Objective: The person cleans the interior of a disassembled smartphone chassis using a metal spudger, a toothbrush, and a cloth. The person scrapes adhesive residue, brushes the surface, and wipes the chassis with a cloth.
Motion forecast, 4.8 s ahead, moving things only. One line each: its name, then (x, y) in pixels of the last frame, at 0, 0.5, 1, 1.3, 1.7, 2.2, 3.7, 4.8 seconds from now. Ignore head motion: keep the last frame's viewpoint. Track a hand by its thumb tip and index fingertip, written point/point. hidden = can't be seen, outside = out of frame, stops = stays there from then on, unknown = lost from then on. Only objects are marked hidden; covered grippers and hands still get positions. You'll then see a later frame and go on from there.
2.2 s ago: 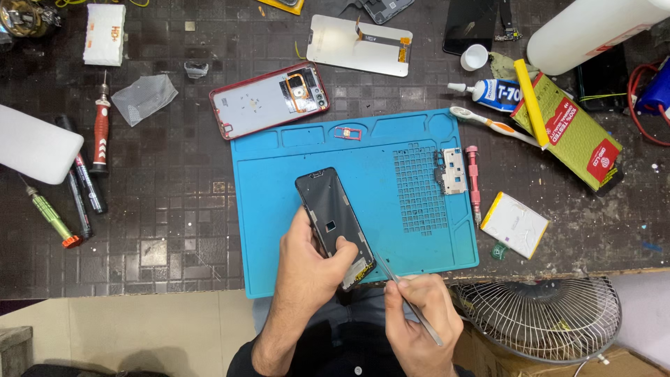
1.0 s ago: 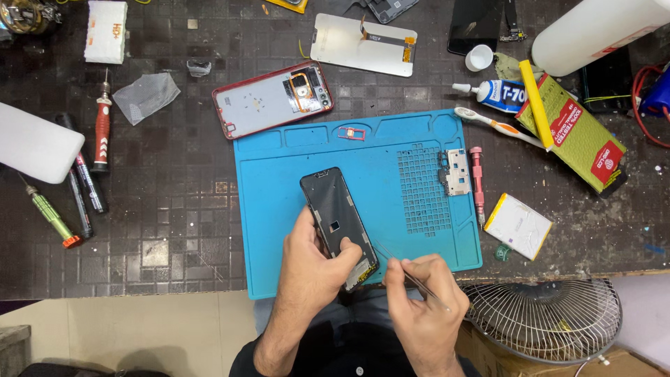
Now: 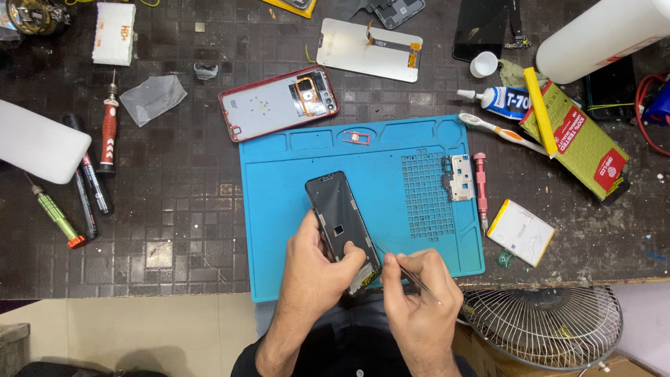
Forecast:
metal tweezers (spudger): (409, 276) (401, 262) (400, 266) (402, 266) (396, 255) (399, 242) (389, 202) (394, 194)
left hand: (353, 245)/(346, 221) (357, 244)/(350, 221) (342, 199)/(309, 217) (342, 205)/(323, 216) (344, 202)/(322, 213) (344, 202)/(316, 210) (342, 205)/(313, 209) (343, 202)/(315, 215)
right hand: (388, 256)/(402, 266) (381, 246)/(394, 254) (383, 249)/(396, 257) (384, 247)/(397, 256) (379, 238)/(393, 247) (380, 227)/(389, 234) (371, 189)/(383, 195) (377, 185)/(388, 191)

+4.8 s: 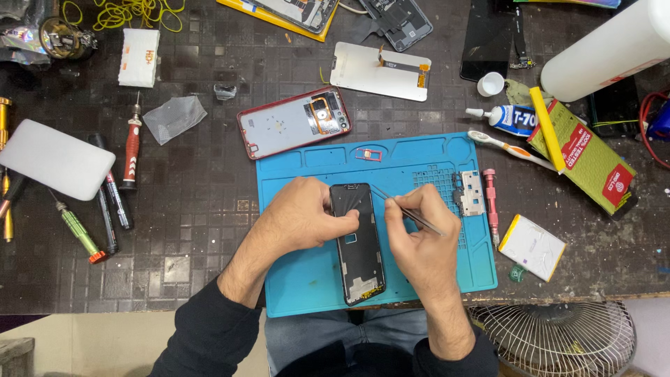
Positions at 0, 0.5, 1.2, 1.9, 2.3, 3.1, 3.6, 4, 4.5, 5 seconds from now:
black smartphone chassis: (357, 243) (352, 256) stops
metal tweezers (spudger): (406, 212) (415, 217) (411, 205) (412, 205) (397, 195) (414, 181) (398, 175) (388, 234) (409, 194) (398, 218)
left hand: (355, 218)/(327, 232) (352, 232)/(323, 244) stops
right hand: (389, 202)/(400, 208) (397, 210)/(400, 200) (393, 203)/(394, 196) (395, 203)/(397, 196) (384, 201)/(390, 194) (394, 192)/(395, 186) (383, 199)/(385, 196) (379, 261)/(382, 255) (393, 205)/(394, 198) (386, 227)/(387, 218)

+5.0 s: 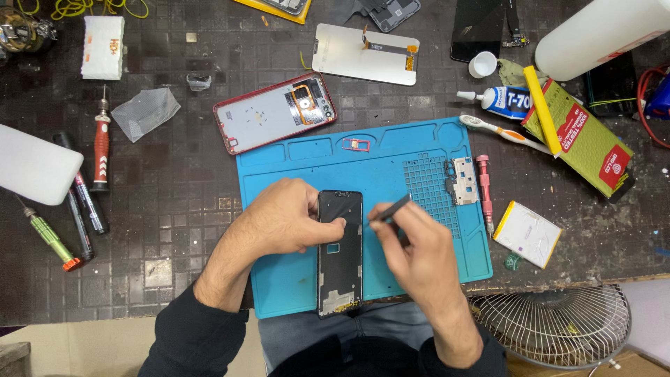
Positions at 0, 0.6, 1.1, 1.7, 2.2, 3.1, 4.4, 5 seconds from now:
metal tweezers (spudger): (387, 213) (390, 262) (388, 294) (390, 288) (389, 244) (382, 232) (381, 228) (402, 284)
right hand: (376, 222)/(376, 212) (376, 262)/(378, 251) (376, 293)/(374, 285) (376, 289)/(375, 280) (375, 251)/(377, 243) (373, 241)/(374, 232) (370, 239)/(372, 232) (377, 294)/(381, 287)

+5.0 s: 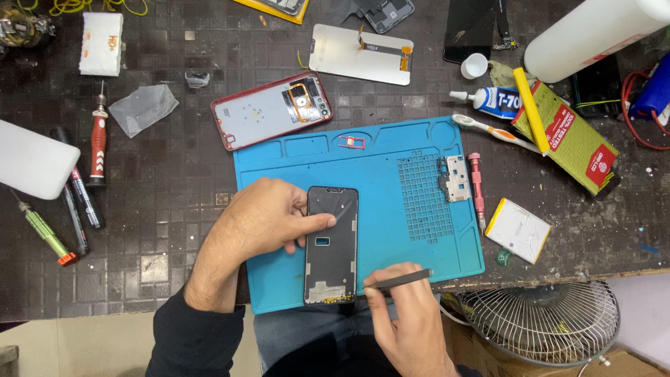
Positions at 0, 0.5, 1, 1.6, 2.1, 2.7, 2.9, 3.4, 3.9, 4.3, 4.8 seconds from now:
black smartphone chassis: (331, 245) (356, 211) (347, 225) (356, 215) (361, 218) stops
metal tweezers (spudger): (395, 282) (455, 250) (441, 199) (485, 228) (465, 255) (448, 256) (447, 254) (450, 253) (450, 252) (450, 227) (459, 233)
left hand: (331, 224)/(303, 235) (350, 209)/(349, 199) (359, 287)/(373, 207) (367, 263)/(348, 170) (369, 263)/(352, 183) (367, 260)/(354, 182) stops
right hand: (371, 291)/(375, 284) (407, 266)/(397, 260) (410, 224)/(399, 223) (458, 228)/(446, 222) (435, 251)/(437, 239) (421, 254)/(426, 245) (421, 253)/(425, 246) (424, 252)/(428, 245) (423, 251)/(426, 244) (428, 221)/(431, 214) (427, 229)/(431, 223)

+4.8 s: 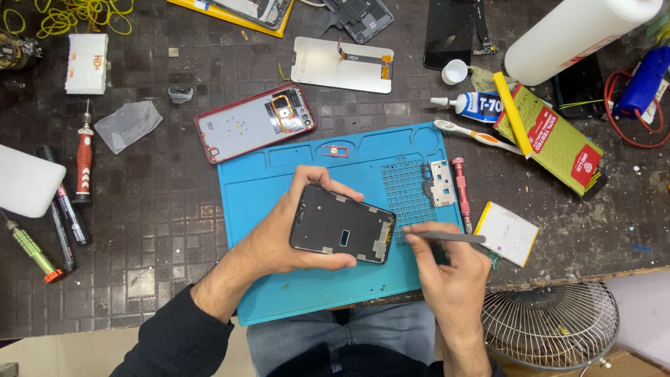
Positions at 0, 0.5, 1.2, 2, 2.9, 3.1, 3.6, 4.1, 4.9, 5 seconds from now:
black smartphone chassis: (342, 225) (343, 224) (341, 222) (311, 226) (294, 213) stops
metal tweezers (spudger): (442, 236) (436, 228) (429, 220) (392, 239) (379, 229) (379, 231) (377, 233) (380, 231) (363, 229) (371, 218)
left hand: (352, 265)/(334, 188) (353, 263)/(333, 186) (354, 260)/(330, 186) (304, 226)/(321, 180) (295, 212)/(315, 177) stops
right hand: (410, 234)/(414, 227) (405, 218)/(409, 210) (405, 215)/(406, 210) (368, 251)/(366, 242) (356, 241)/(357, 236) (356, 243)/(357, 239) (357, 243)/(357, 240) (359, 238)/(361, 235) (349, 238)/(347, 238) (357, 235)/(352, 237)

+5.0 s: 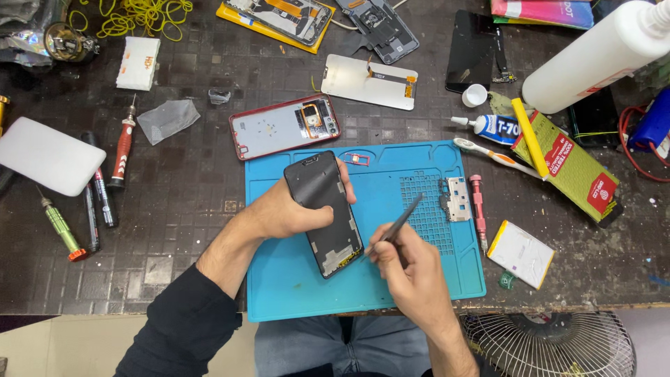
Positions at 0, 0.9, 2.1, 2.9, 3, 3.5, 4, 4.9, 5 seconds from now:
black smartphone chassis: (325, 214) (356, 268) (337, 229) stops
metal tweezers (spudger): (396, 226) (441, 232) (398, 236) (401, 241) (392, 237) (370, 250) (386, 255) (365, 278) (365, 275)
left hand: (326, 214)/(346, 182) (352, 205)/(366, 211) (352, 202)/(355, 185) (353, 203)/(360, 188) stops
right hand: (381, 242)/(376, 244) (427, 245)/(414, 242) (384, 242)/(387, 235) (383, 237)/(389, 234) (379, 240)/(383, 237) (366, 253)/(369, 246) (359, 270)/(362, 267) (343, 286)/(348, 285) (341, 284)/(343, 281)

